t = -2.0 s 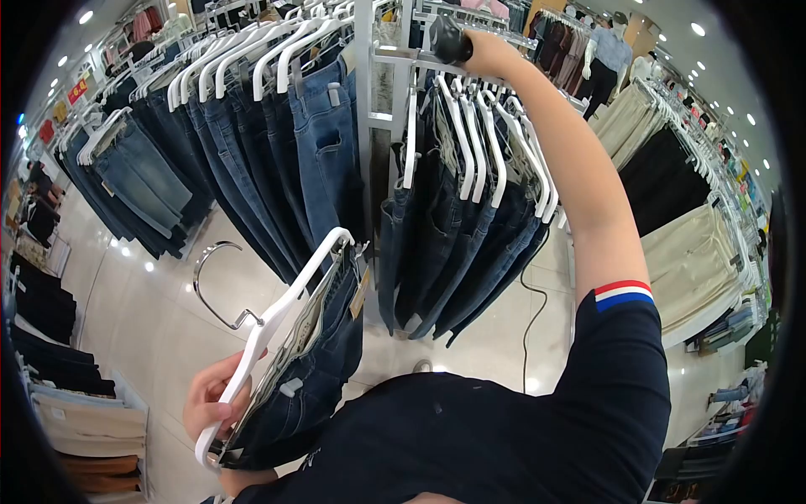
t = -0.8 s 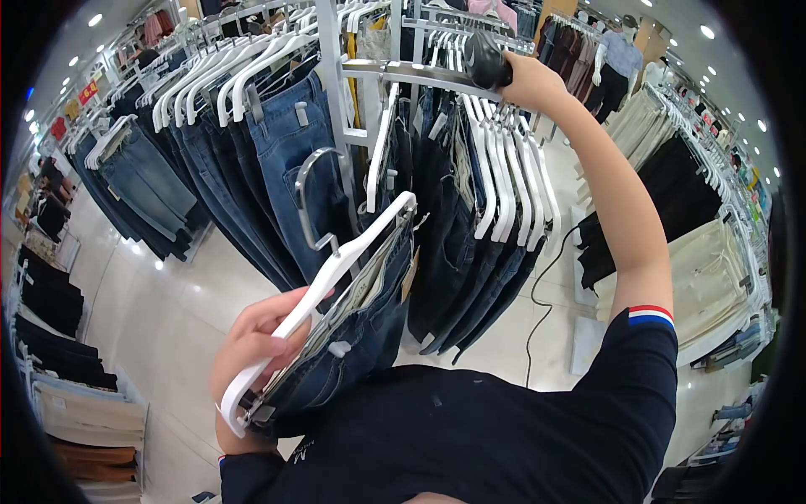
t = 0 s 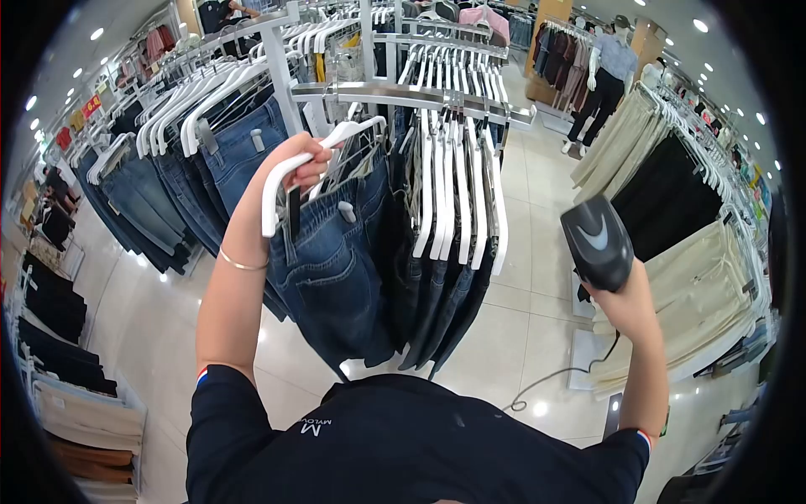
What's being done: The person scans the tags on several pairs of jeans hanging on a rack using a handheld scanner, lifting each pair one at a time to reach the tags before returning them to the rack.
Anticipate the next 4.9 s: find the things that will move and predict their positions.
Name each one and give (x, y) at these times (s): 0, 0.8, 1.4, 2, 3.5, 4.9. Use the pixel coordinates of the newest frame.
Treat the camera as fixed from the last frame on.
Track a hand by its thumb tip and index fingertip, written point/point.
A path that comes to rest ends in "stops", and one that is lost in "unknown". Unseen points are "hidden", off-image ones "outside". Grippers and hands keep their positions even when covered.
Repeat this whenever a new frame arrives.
black handheld barcode scanner: (597, 243) (592, 279) (550, 294) (524, 282) (448, 305) (422, 360)
dark blue jeans on white hanger: (334, 258) (355, 227) (348, 232) (356, 196) stops
dark blue jeans with brown tag on white hanger: (405, 271) (405, 271) (405, 271) (405, 271) (348, 318) (296, 373)
left hand: (319, 148)/(342, 152) (340, 137)/(347, 135) (333, 163)/(336, 148) (392, 202)/(395, 185) (321, 253)/(307, 271) (173, 395)/(171, 409)
right hand: (589, 284)/(594, 259) (578, 317)/(587, 297) (534, 330)/(546, 310) (495, 307)/(501, 292) (418, 332)/(423, 327) (420, 391)/(421, 377)

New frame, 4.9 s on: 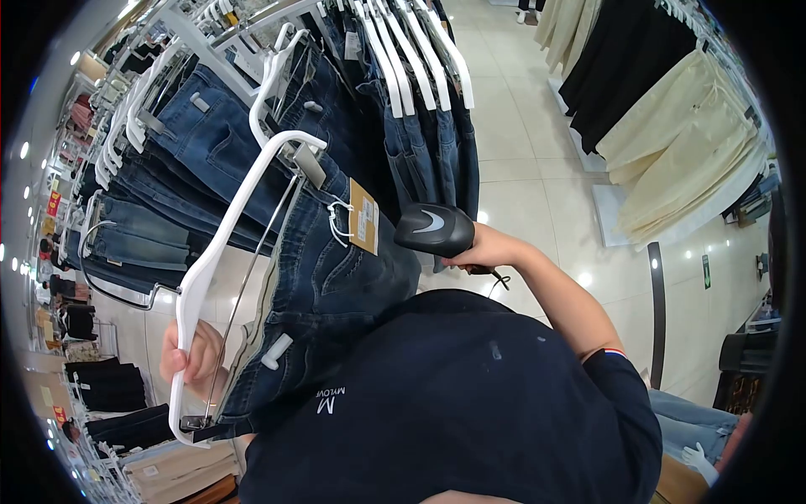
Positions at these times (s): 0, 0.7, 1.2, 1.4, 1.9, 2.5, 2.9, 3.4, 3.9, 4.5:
black handheld barcode scanner: (436, 231) (453, 246) (455, 266) (474, 277) (564, 307) (544, 250) (523, 218) (508, 210) (507, 214) (499, 214)
dark blue jeans with brown tag on white hanger: (321, 302) (335, 331) (343, 352) (352, 351) (362, 282) (332, 156) (333, 143) (339, 148) (342, 144) (331, 112)
left hand: (176, 356)/(187, 380) (185, 402)/(195, 420) (193, 424)/(204, 439) (193, 401)/(208, 427) (234, 186)/(226, 229) (276, 37)/(257, 51) (284, 44)/(277, 61) (297, 62)/(284, 78) (302, 52)/(289, 59) (378, 55)/(374, 70)
right hand: (447, 264)/(443, 250) (466, 282)/(463, 272) (470, 301)/(464, 285) (489, 313)/(480, 292) (559, 338)/(564, 335) (545, 282)/(547, 274) (525, 248)/(531, 244) (514, 239)/(515, 232) (510, 241)/(513, 234) (504, 242)/(503, 234)

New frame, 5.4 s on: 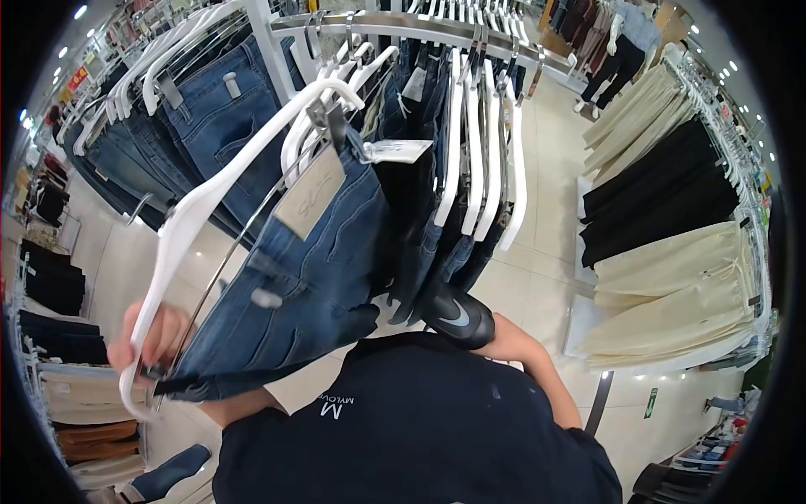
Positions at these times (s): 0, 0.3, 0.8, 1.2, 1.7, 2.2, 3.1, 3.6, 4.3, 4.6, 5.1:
black handheld barcode scanner: (456, 315) (430, 306) (406, 293) (428, 293) (364, 318) (372, 308) (424, 264) (428, 280) (478, 315) (486, 318) (485, 320)
blue jeans with beige patch and white tag on white hanger: (302, 277) (277, 328) (285, 337) (280, 320) (268, 323) (272, 316) (281, 314) (283, 306) (326, 237) (343, 204) (381, 192)
left hand: (131, 373)/(145, 360) (120, 466)/(139, 462) (120, 471)/(143, 472) (109, 443)/(132, 445) (102, 424)/(123, 425) (100, 407)/(121, 412) (101, 407)/(122, 413) (98, 396)/(126, 407) (174, 108)/(170, 163) (284, 47)/(269, 81) (359, 90)/(362, 109)
right hand: (465, 347)/(460, 327) (443, 336)/(434, 314) (412, 327)/(406, 303) (430, 327)/(425, 300) (386, 333)/(356, 303) (386, 329)/(362, 291) (426, 305)/(424, 281) (436, 316)/(425, 285) (476, 344)/(474, 323) (481, 350)/(482, 339) (478, 350)/(482, 341)

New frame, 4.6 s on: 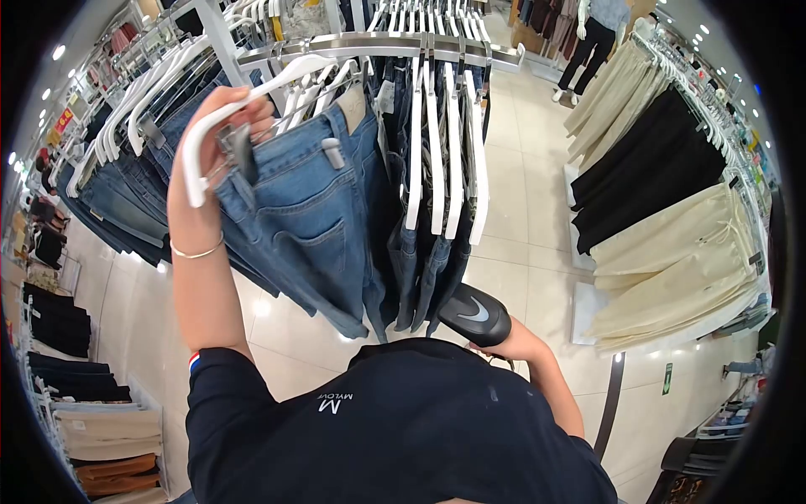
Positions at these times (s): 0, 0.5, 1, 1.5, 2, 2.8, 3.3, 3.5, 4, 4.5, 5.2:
black handheld barcode scanner: (475, 315) (474, 317) (470, 322) (465, 331) (469, 339) (483, 329) (473, 338) (461, 344) (414, 385) (364, 411) (416, 354)
blue jeans with beige patch and white tag on white hanger: (315, 220) (353, 205) (365, 210) (401, 180) stops
blue jeans with beige patch and white tag on white hanger: (403, 258) (403, 258) (403, 258) (403, 258) (400, 252) (363, 293) (333, 336) (333, 341) (344, 351) stops
left hand: (244, 85)/(235, 117) (321, 112)/(326, 130) (344, 136)/(336, 129) (401, 151)/(393, 150) (421, 132)/(408, 146) (226, 251)/(264, 310) (172, 385)/(205, 424) (180, 386)/(209, 423) (192, 386)/(220, 425) (194, 388)/(225, 428) (197, 382)/(223, 422)
right hand: (473, 346)/(474, 336) (471, 347)/(475, 337) (469, 353)/(471, 341) (466, 363)/(462, 342) (471, 371)/(466, 348) (494, 362)/(482, 337) (490, 368)/(471, 344) (478, 372)/(459, 346) (442, 396)/(402, 359) (397, 416)/(343, 368) (434, 389)/(415, 364)

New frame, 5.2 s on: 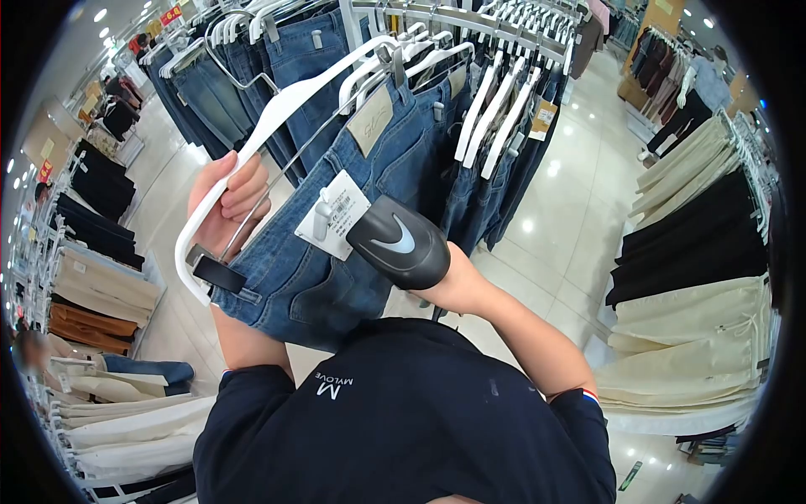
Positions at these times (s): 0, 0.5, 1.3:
black handheld barcode scanner: (399, 243) (401, 247) (472, 303)
blue jeans with beige patch and white tag on white hanger: (340, 220) (344, 215) (393, 207)
left hand: (231, 150)/(225, 189) (234, 145)/(230, 185) (401, 48)/(378, 65)
right hand: (401, 284)/(395, 254) (409, 292)/(401, 259) (470, 334)/(472, 323)

